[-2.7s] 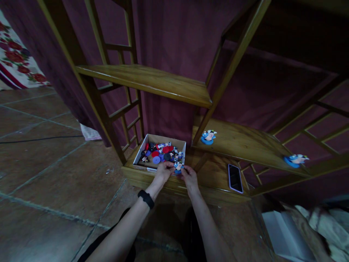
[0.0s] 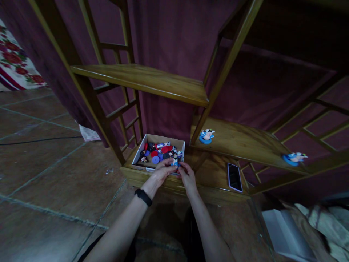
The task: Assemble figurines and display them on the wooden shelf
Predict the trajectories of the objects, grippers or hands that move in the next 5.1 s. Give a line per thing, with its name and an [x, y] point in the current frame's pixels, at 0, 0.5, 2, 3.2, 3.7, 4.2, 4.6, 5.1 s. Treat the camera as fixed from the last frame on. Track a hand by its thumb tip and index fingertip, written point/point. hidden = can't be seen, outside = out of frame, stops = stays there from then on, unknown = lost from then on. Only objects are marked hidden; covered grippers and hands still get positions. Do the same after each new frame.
left hand: [178, 168]/[175, 161] [177, 165]/[174, 163] [176, 167]/[174, 167] [177, 165]/[176, 165] [177, 168]/[176, 167] [177, 168]/[176, 170] [176, 167]/[176, 168] [175, 168]/[177, 164]

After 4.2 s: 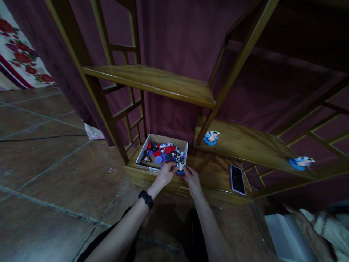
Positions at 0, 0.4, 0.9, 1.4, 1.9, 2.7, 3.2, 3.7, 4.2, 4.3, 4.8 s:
left hand: [180, 169]/[179, 170] [179, 168]/[180, 169] [178, 169]/[180, 164] [181, 175]/[185, 163] [178, 176]/[187, 166] [181, 175]/[179, 167] [181, 173]/[179, 166] [182, 172]/[177, 167] [179, 168]/[178, 166] [179, 170]/[177, 167] [181, 177]/[179, 170]

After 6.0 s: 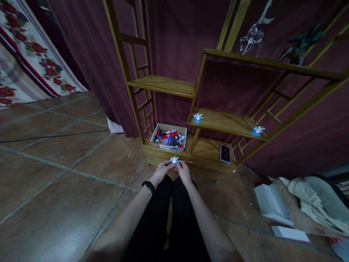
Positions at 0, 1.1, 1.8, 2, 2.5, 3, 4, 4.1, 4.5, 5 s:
cow figurine on a blue base: [174, 160] [160, 154] [179, 163] stops
left hand: [176, 165]/[176, 161] [161, 159]/[160, 157] [179, 168]/[180, 163] [178, 166]/[179, 162] [175, 161]/[176, 160] stops
right hand: [177, 162]/[175, 162] [142, 216]/[138, 213] [186, 164]/[184, 160] [181, 162]/[178, 161] stops

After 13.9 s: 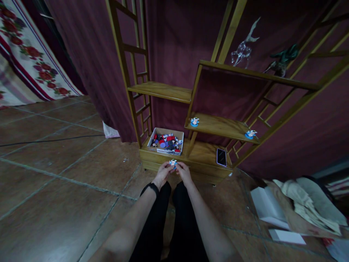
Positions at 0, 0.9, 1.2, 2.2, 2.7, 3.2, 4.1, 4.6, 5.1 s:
cow figurine on a blue base: [173, 164] [177, 166] [177, 164] [213, 117] [198, 110] [194, 113] stops
left hand: [175, 166]/[173, 163] [175, 164]/[175, 165] [176, 165]/[176, 163] [177, 164]/[178, 162] [176, 164]/[177, 162] [175, 163]/[176, 162] [174, 163]/[176, 162] [165, 161]/[164, 157] [156, 141]/[154, 138]
right hand: [176, 165]/[175, 164] [179, 162]/[177, 166] [178, 164]/[178, 163] [211, 118]/[213, 116] [196, 112]/[197, 110] [193, 116]/[194, 113] [194, 117]/[195, 115] [205, 118]/[205, 116] [175, 145]/[173, 142]

